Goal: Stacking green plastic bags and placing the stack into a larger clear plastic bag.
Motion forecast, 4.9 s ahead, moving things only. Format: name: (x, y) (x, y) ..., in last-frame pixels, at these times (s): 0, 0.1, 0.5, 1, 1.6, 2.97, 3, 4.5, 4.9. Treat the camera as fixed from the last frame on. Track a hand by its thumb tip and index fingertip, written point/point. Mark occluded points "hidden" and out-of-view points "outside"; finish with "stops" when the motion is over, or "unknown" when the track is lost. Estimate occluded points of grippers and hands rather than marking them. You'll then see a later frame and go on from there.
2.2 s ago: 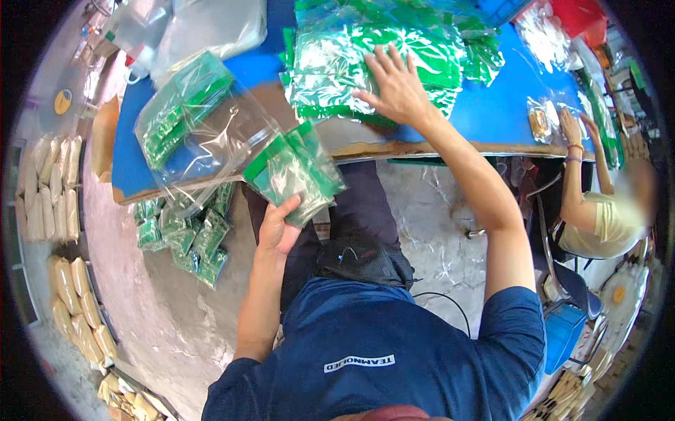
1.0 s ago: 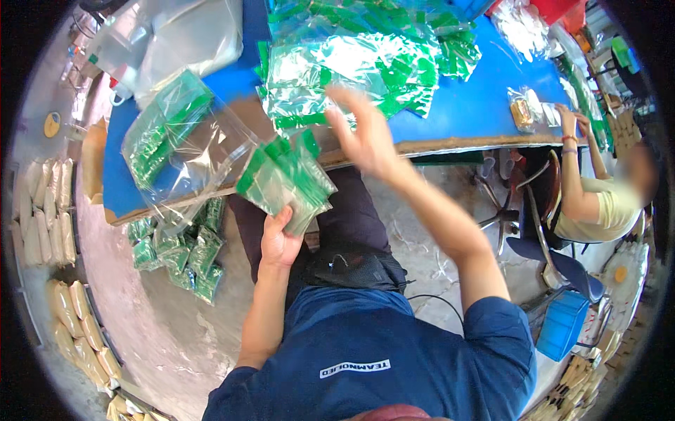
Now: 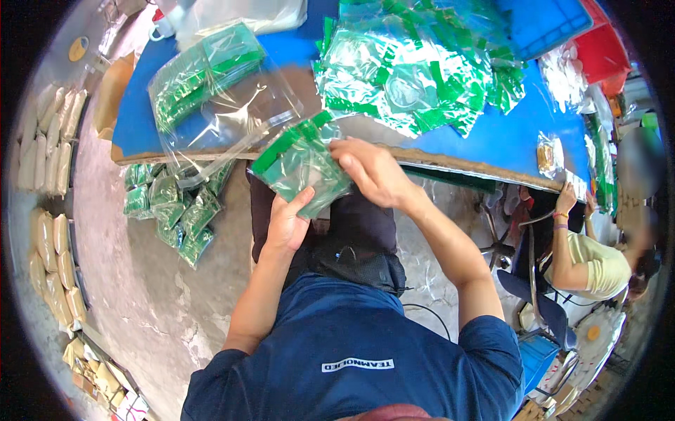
stack of green plastic bags: (303, 166) (301, 168) (267, 183) (285, 168) (291, 166) (293, 167) (293, 166) (295, 163) (281, 161)
left hand: (309, 190)/(304, 167) (303, 195)/(299, 172) (271, 214)/(270, 187) (285, 198)/(284, 173) (288, 190)/(289, 166) (291, 194)/(287, 168) (290, 194)/(286, 168) (295, 188)/(297, 165) (287, 186)/(283, 161)
right hand: (343, 156)/(338, 143) (336, 125)/(341, 105) (331, 162)/(339, 136) (331, 152)/(333, 109) (324, 143)/(335, 103) (341, 144)/(345, 136) (351, 123)/(362, 109) (388, 98)/(408, 71) (332, 158)/(323, 130)

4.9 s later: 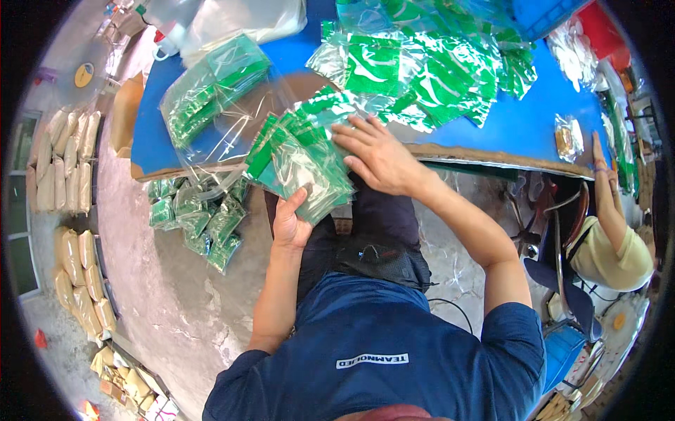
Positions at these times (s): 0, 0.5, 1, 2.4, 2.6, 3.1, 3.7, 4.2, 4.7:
stack of green plastic bags: (299, 166) (302, 183) (297, 188) (277, 186) (288, 193) (291, 180) (296, 169) (301, 185) (307, 161)
small green plastic bag: (373, 66) (367, 107) (363, 117) (333, 159) (326, 178) hidden hidden hidden hidden
small green plastic bag: hidden hidden hidden hidden hidden hidden (407, 104) (387, 117) hidden
left hand: (307, 191)/(301, 166) (301, 216)/(300, 187) (286, 219)/(305, 193) (270, 218)/(281, 190) (274, 224)/(286, 192) (280, 214)/(289, 189) (296, 198)/(300, 176) (284, 213)/(308, 191) (289, 193)/(306, 173)
right hand: (349, 160)/(337, 133) (361, 172)/(354, 127) (359, 151)/(355, 116) (338, 197)/(323, 188) (339, 203)/(324, 191) (390, 143)/(385, 119) (349, 163)/(344, 136) (389, 152)/(389, 136) (431, 73)/(447, 53)

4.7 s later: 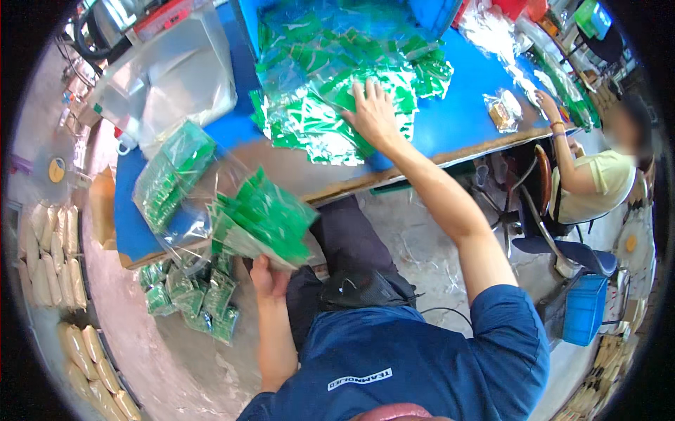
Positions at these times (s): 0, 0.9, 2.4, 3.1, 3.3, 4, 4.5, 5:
stack of green plastic bags: (265, 221) (261, 162) (264, 164) (256, 198) (270, 216) (292, 236) (279, 163) (234, 224)
large clear plastic bag of green bags: (185, 187) (185, 187) (185, 187) (185, 187) (185, 187) (185, 187) (175, 191) (175, 174)
left hand: (257, 253)/(267, 232) (279, 201)/(246, 158) (250, 205)/(232, 159) (285, 234)/(265, 191) (280, 253)/(274, 207) (256, 233)/(262, 212) (222, 180)/(211, 154) (181, 192)/(176, 190)
right hand: (348, 107)/(356, 84) (287, 200)/(285, 126) (283, 197)/(282, 137) (298, 210)/(295, 178) (306, 187)/(277, 242) (304, 252)/(301, 187) (292, 184)/(322, 127) (241, 220)/(232, 198)

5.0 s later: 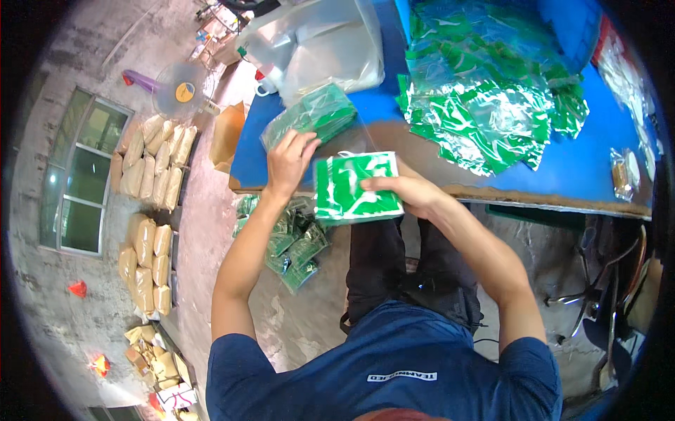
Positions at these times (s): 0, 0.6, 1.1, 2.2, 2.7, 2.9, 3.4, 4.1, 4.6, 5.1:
stack of green plastic bags: (356, 187) (360, 145) (368, 125) hidden hidden hidden hidden hidden hidden hidden
large clear plastic bag of green bags: (314, 126) (325, 128) (351, 140) (341, 151) (358, 153) (356, 152) (350, 150) (328, 155) (322, 167) (337, 164)
left hand: (317, 143)/(312, 140) (324, 138)/(322, 136) (433, 131)/(431, 126) (312, 126)/(329, 117) (327, 149)/(333, 118) (310, 145)/(303, 117) (340, 233)/(327, 223) (337, 236)/(327, 233) (317, 246)/(309, 243) (301, 148)/(277, 143)
right hand: (364, 186)/(363, 164) (356, 142)/(387, 126) (398, 128)/(391, 111) (368, 141)/(388, 119) (362, 175)/(361, 172) (350, 206)/(349, 199) (326, 181)/(328, 179) (306, 181)/(304, 177) (328, 240)/(327, 234) (392, 253)/(399, 249)

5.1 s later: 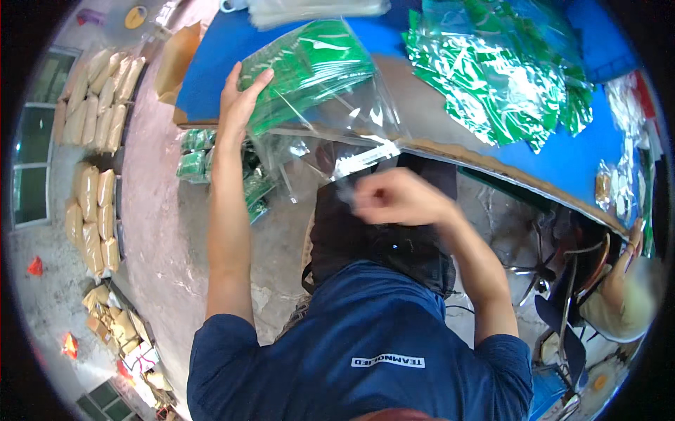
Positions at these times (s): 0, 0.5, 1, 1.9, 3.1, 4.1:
large clear plastic bag of green bags: (314, 93) (345, 91) (350, 92) (326, 32) (315, 55) (321, 101)
left hand: (270, 68)/(238, 62) (302, 64)/(275, 42) (274, 155)/(284, 143) (193, 27)/(201, 26) (199, 68)/(210, 66) (285, 79)/(242, 77)
right hand: (376, 212)/(383, 206) (536, 212)/(535, 213) (440, 145)/(430, 132) outside (400, 9)/(407, 35) (351, 60)/(392, 35)

